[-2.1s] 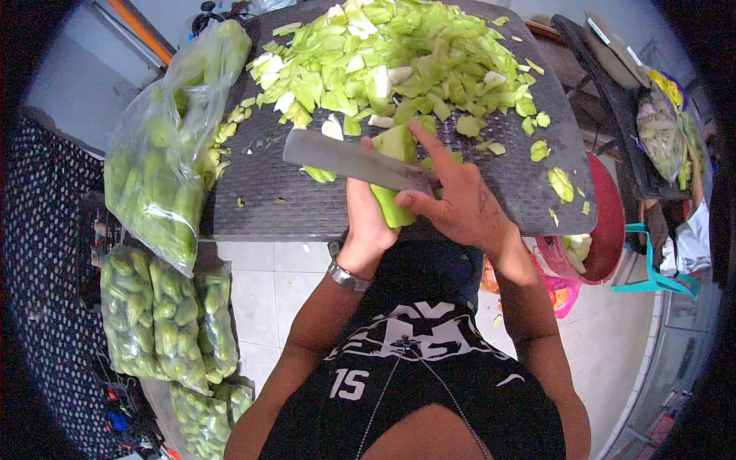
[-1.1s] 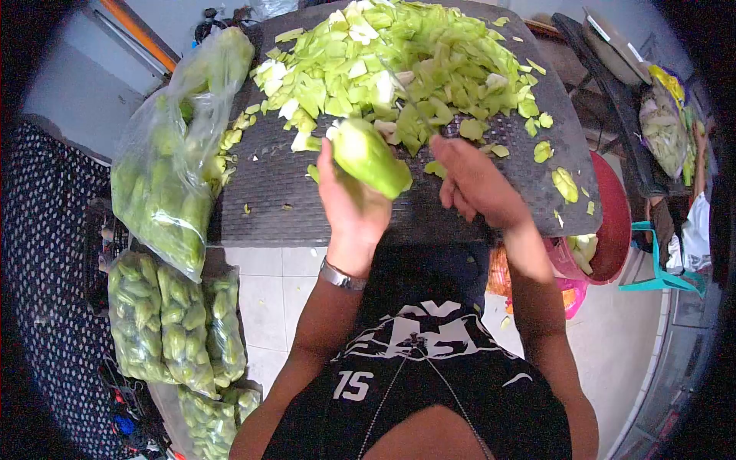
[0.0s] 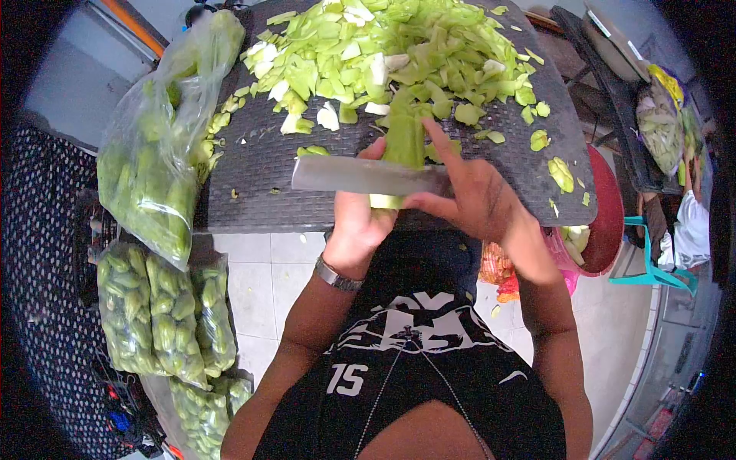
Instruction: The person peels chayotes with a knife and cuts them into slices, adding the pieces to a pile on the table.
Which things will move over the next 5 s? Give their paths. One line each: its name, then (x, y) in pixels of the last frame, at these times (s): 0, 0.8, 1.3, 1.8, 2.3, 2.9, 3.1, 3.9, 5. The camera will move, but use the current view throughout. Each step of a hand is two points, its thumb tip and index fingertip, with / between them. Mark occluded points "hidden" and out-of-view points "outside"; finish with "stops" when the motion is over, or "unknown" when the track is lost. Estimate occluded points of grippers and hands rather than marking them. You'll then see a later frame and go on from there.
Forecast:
large kitchen knife with black handle: (391, 179) (429, 132) (388, 183) (467, 136) (385, 197) (389, 159) (393, 151) (471, 123) (421, 140)
pale green chayote: (398, 161) (383, 151) (395, 154) (383, 157) (391, 159) (393, 163) (387, 165) (364, 157) (389, 165)
left hand: (364, 146)/(393, 138) (355, 128)/(385, 129) (366, 139)/(389, 127) (357, 131)/(390, 131) (364, 130)/(395, 134) (362, 134)/(386, 131) (361, 137)/(390, 137) (336, 127)/(367, 129) (363, 136)/(395, 137)
right hand: (411, 202)/(435, 121) (446, 159)/(453, 151) (407, 208)/(441, 177) (479, 113)/(452, 165) (403, 223)/(433, 183) (417, 187)/(443, 184) (422, 172)/(447, 183) (478, 112)/(473, 167) (437, 165)/(456, 172)

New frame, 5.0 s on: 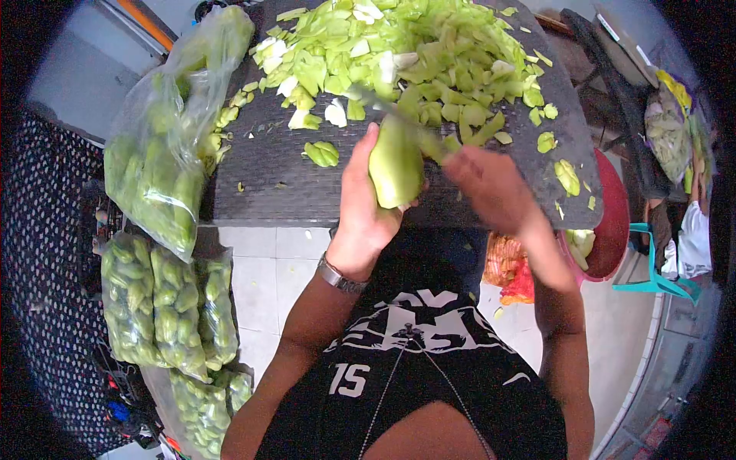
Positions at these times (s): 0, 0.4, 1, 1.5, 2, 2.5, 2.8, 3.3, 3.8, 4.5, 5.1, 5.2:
large kitchen knife with black handle: (428, 138) (392, 190) (482, 135) (390, 193) (390, 189) (431, 143) (400, 177) (441, 141) (404, 157) (406, 169) (401, 159) (399, 161)
pale green chayote: (396, 162) (397, 159) (377, 159) (396, 159) (400, 160) (399, 158) (407, 153) (400, 160) (408, 168) (407, 161) stops
left hand: (370, 133)/(402, 134) (370, 127)/(406, 128) (347, 127)/(379, 123) (369, 130)/(401, 133) (377, 129)/(411, 124) (374, 122)/(408, 125) (381, 123)/(411, 119) (374, 124)/(405, 124) (387, 134)/(418, 139) (386, 134)/(415, 131) (376, 129)/(408, 128) (376, 131)/(408, 128)
right hand: (443, 162)/(462, 171) (412, 213)/(447, 185) (487, 125)/(478, 163) (407, 222)/(438, 188) (412, 210)/(443, 180) (442, 168)/(458, 183) (422, 199)/(450, 178) (452, 165)/(462, 182) (430, 190)/(455, 174) (427, 193)/(455, 183) stops

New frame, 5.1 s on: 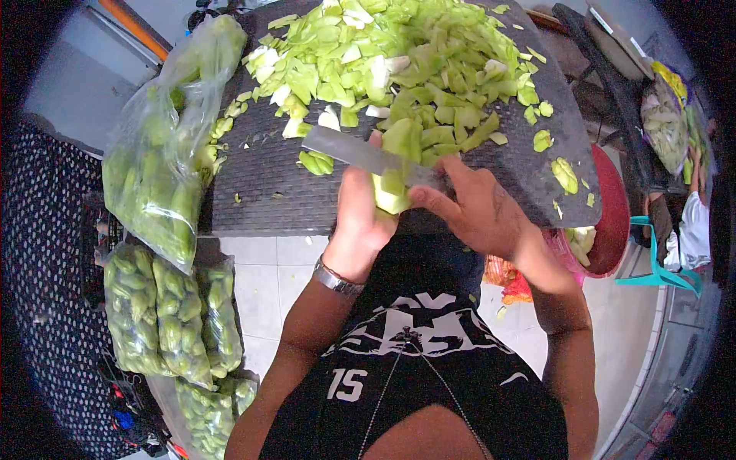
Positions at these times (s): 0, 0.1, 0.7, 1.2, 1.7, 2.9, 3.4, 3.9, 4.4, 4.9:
large kitchen knife with black handle: (393, 167) (391, 168) (488, 133) (490, 125) (390, 172) (409, 151) (410, 154) (393, 183) (476, 109) (384, 178)
pale green chayote: (396, 164) (396, 166) (384, 166) (386, 168) (395, 172) (404, 186) (396, 197) (397, 173) (379, 183) (386, 158)
left hand: (368, 137)/(400, 134) (368, 139)/(400, 134) (358, 130)/(394, 134) (363, 136)/(394, 142) (364, 142)/(398, 142) (381, 151)/(411, 147) (376, 148)/(412, 155) (375, 136)/(408, 136) (360, 144)/(397, 152) (362, 126)/(387, 128)
right hand: (415, 192)/(445, 180) (417, 196)/(449, 183) (499, 109)/(470, 144) (505, 95)/(464, 135) (421, 189)/(450, 174) (434, 181)/(449, 169) (436, 181)/(463, 164) (420, 206)/(442, 184) (487, 129)/(500, 139) (414, 208)/(436, 177)

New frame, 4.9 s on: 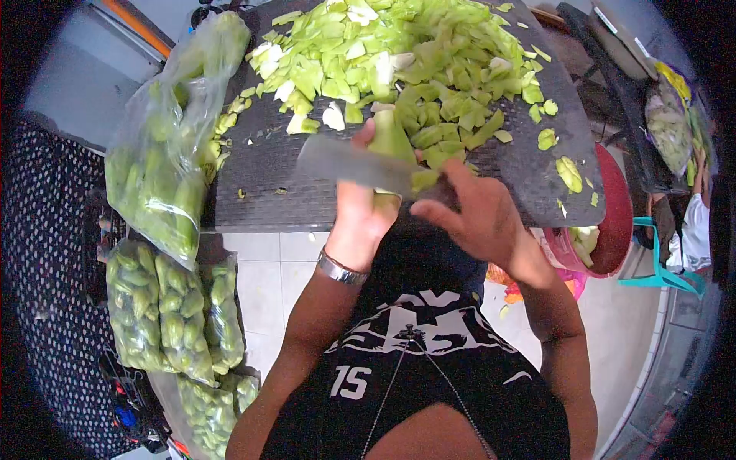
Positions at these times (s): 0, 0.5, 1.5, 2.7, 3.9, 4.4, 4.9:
large kitchen knife with black handle: (389, 174) (383, 200) (410, 144) (425, 145) (398, 181) (473, 152) (540, 129)
pale green chayote: (391, 154) (394, 156) (402, 178) (394, 167) (396, 153) (393, 175) (377, 176)
left hand: (367, 122)/(392, 124) (365, 121)/(396, 124) (373, 141)/(407, 138) (367, 134)/(407, 134) (368, 125)/(403, 127) (369, 138)/(409, 143) (355, 138)/(390, 142)
right hand: (419, 204)/(441, 173) (406, 223)/(422, 169) (434, 175)/(459, 155) (455, 173)/(466, 168) (427, 205)/(449, 176) (482, 138)/(485, 143) (558, 114)/(519, 138)

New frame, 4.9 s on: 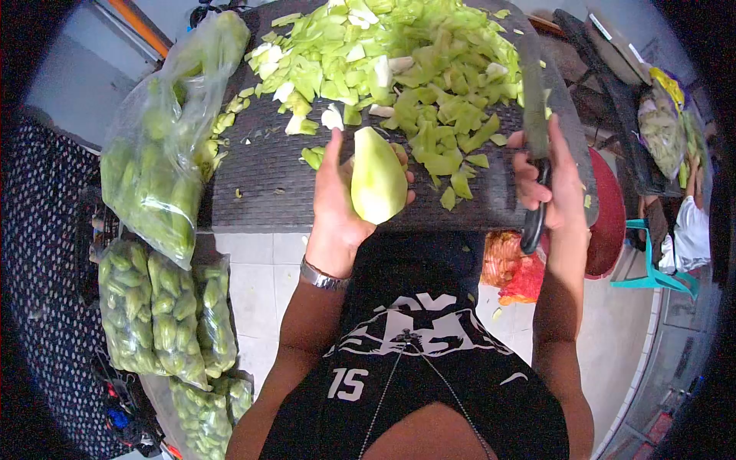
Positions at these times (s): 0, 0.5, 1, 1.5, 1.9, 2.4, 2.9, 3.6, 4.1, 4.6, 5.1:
large kitchen knife with black handle: (536, 132) (449, 173) (446, 172) (451, 162) (418, 198) (411, 203) (404, 202) (419, 202) (426, 185) (430, 182) (434, 175)
pale green chayote: (377, 176) (390, 160) (397, 181) (394, 169) (398, 169) (398, 171) (396, 181) (392, 185) (409, 182) (412, 176) (382, 165)
left hand: (357, 138)/(390, 143) (361, 134)/(392, 121) (345, 131)/(401, 146) (367, 128)/(404, 137) (364, 129)/(396, 129) (358, 127)/(396, 134) (350, 142)/(397, 149) (417, 196)/(408, 124) (392, 207)/(405, 159) (421, 202)/(425, 140) (400, 186)/(388, 151)
right hand: (554, 118)/(516, 140) (454, 195)/(429, 219) (413, 216)/(420, 211) (421, 203)/(444, 163) (430, 217)/(440, 174) (420, 223)/(430, 177) (417, 217)/(427, 178) (420, 211)/(430, 189) (441, 204)/(447, 197) (448, 196)/(454, 192) (443, 190)/(451, 202)

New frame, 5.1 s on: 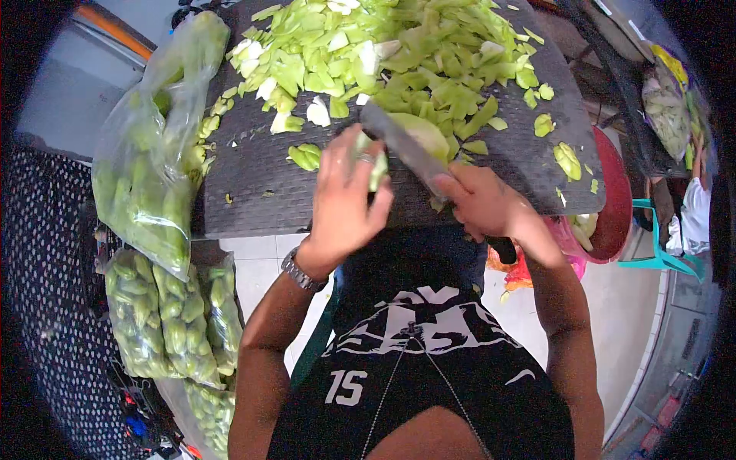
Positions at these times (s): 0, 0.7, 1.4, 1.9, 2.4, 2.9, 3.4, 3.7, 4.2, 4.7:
large kitchen knife with black handle: (428, 168) (521, 138) (513, 139) (505, 142) (446, 161) (424, 223) (421, 211) (440, 208) (431, 208) (440, 222)
pale green chayote: (370, 161) (376, 145) (375, 159) (369, 167) (351, 153) (343, 144) (354, 147) (371, 160) (359, 149) (375, 151)
left hand: (391, 183)/(376, 145) (389, 166)/(366, 134) (346, 129)/(397, 120) (345, 139)/(388, 132) (312, 129)/(355, 110) (306, 118)/(342, 101) (323, 115)/(372, 109) (363, 116)/(405, 129) (321, 120)/(377, 114) (349, 114)/(399, 120)
right hand: (438, 184)/(447, 195) (523, 140)/(529, 116) (516, 138)/(508, 142) (518, 119)/(496, 137) (451, 193)/(450, 169) (443, 258)/(439, 205) (443, 245)/(437, 192) (475, 237)/(451, 190) (456, 234)/(442, 190) (458, 242)/(443, 194)

